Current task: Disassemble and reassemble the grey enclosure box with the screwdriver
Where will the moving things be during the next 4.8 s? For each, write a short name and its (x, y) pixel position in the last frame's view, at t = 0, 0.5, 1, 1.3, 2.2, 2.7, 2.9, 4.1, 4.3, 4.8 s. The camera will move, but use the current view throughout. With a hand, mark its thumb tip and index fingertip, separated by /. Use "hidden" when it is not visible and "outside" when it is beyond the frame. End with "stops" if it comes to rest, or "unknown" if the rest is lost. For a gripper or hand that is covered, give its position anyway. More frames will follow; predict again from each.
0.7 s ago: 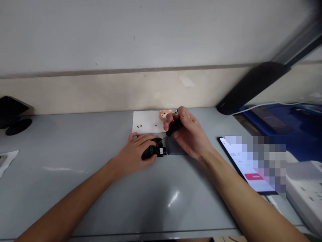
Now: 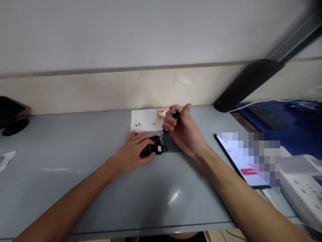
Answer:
black and yellow screwdriver: (173, 121) (173, 121) (173, 121) (170, 125) (172, 122) (169, 124) (172, 126) (130, 137) (129, 132) (135, 133)
enclosure base with green circuit board: (150, 147) (150, 147) (150, 147) (151, 146) (148, 146) (147, 145) (146, 146) (131, 154) (128, 153) (125, 153)
grey enclosure cover with orange stripe: (175, 143) (175, 143) (175, 143) (175, 143) (175, 143) (175, 143) (175, 143) (174, 146) (182, 142) (182, 142)
left hand: (153, 152)/(155, 147) (153, 151)/(155, 147) (153, 152)/(155, 146) (153, 152)/(155, 147) (153, 151)/(153, 147) (154, 151)/(155, 146) (153, 151)/(155, 146) (138, 157)/(138, 151) (135, 156)/(136, 152) (134, 158)/(139, 148)
right hand: (182, 102)/(174, 115) (188, 101)/(176, 115) (185, 101)/(174, 111) (180, 109)/(175, 120) (183, 102)/(177, 118) (179, 113)/(175, 124) (181, 114)/(178, 123) (131, 125)/(134, 133) (117, 125)/(130, 127) (136, 119)/(141, 127)

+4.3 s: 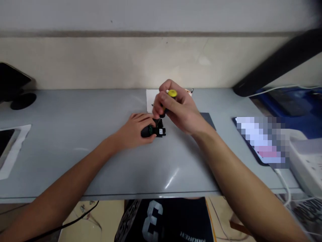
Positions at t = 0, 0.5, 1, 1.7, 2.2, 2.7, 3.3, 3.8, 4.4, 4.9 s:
black and yellow screwdriver: (168, 102) (170, 105) (172, 105) (178, 101) (175, 99) (182, 99) (176, 95) (177, 94) (173, 101) (175, 96)
left hand: (153, 134)/(154, 130) (154, 135)/(159, 126) (151, 107)/(152, 94) (129, 103)/(131, 93) (131, 104)/(136, 97) (153, 139)/(159, 122) (153, 136)/(157, 127) (153, 134)/(157, 128) (155, 134)/(156, 125) (157, 136)/(157, 130)
right hand: (161, 91)/(164, 99) (177, 87)/(175, 100) (168, 101)/(170, 105) (175, 90)/(180, 99) (188, 81)/(175, 94) (179, 84)/(177, 96) (190, 76)/(174, 92) (190, 77)/(171, 82) (187, 79)/(176, 90) (188, 76)/(175, 84)

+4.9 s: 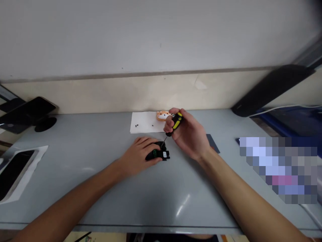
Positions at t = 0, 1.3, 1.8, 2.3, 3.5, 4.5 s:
black and yellow screwdriver: (174, 124) (177, 127) (179, 130) (176, 128) stops
right hand: (183, 108)/(173, 114) (184, 111)/(181, 122) (181, 112)/(184, 124) (183, 114)/(182, 122) (181, 113)/(178, 124) (177, 116)/(180, 126)

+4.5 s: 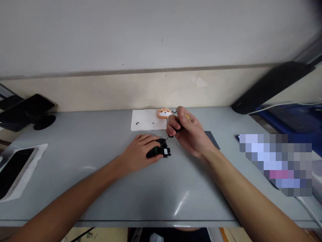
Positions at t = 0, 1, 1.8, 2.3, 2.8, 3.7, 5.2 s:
black and yellow screwdriver: (178, 126) (175, 115) (177, 114) (174, 117) (176, 116) (176, 119) (163, 115)
small black screw: (153, 123) (154, 122) (151, 125) (144, 131) (146, 129) (151, 138) (146, 134)
left hand: (161, 155)/(162, 148) (146, 132)/(151, 131) (145, 132)/(147, 131) (146, 131)/(145, 132) (145, 131)/(147, 130) (145, 135)/(149, 137) (146, 138)/(151, 139)
right hand: (179, 112)/(182, 123) (168, 115)/(174, 112) (172, 113)/(176, 111) (170, 116)/(173, 114) (171, 115)/(175, 113) (170, 116)/(174, 116) (156, 114)/(159, 115)

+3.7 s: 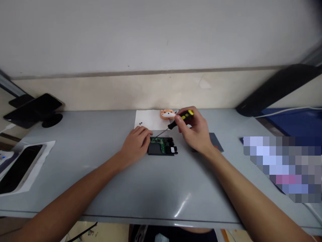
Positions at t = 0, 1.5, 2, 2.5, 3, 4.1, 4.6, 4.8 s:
black and yellow screwdriver: (180, 120) (167, 116) (163, 119) (165, 118) (167, 117) (166, 118) (171, 121) (174, 119)
small black screw: (154, 138) (150, 133) (148, 133) (150, 134) hidden hidden hidden hidden
right hand: (173, 117)/(178, 117) (160, 114)/(163, 115) (167, 110)/(165, 115) (173, 103)/(168, 114) (176, 101)/(165, 112) (172, 104)/(165, 111) (178, 102)/(175, 112) (185, 98)/(174, 111)

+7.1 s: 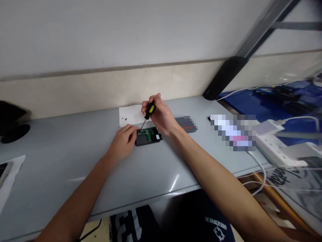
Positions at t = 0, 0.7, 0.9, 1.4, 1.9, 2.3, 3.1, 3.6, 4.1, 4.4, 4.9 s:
black and yellow screwdriver: (150, 110) (144, 113) (144, 115) (146, 114) (149, 112) (148, 110) (145, 112) (141, 113) (149, 110) (149, 113) (151, 112)
right hand: (159, 94)/(150, 105) (148, 95)/(139, 103) (141, 104)/(140, 110) (144, 102)/(136, 110) (148, 97)/(144, 111) (147, 95)/(143, 107) (147, 100)/(145, 109) (145, 102)/(141, 107) (153, 96)/(144, 100) (147, 99)/(150, 109) (151, 97)/(154, 109)

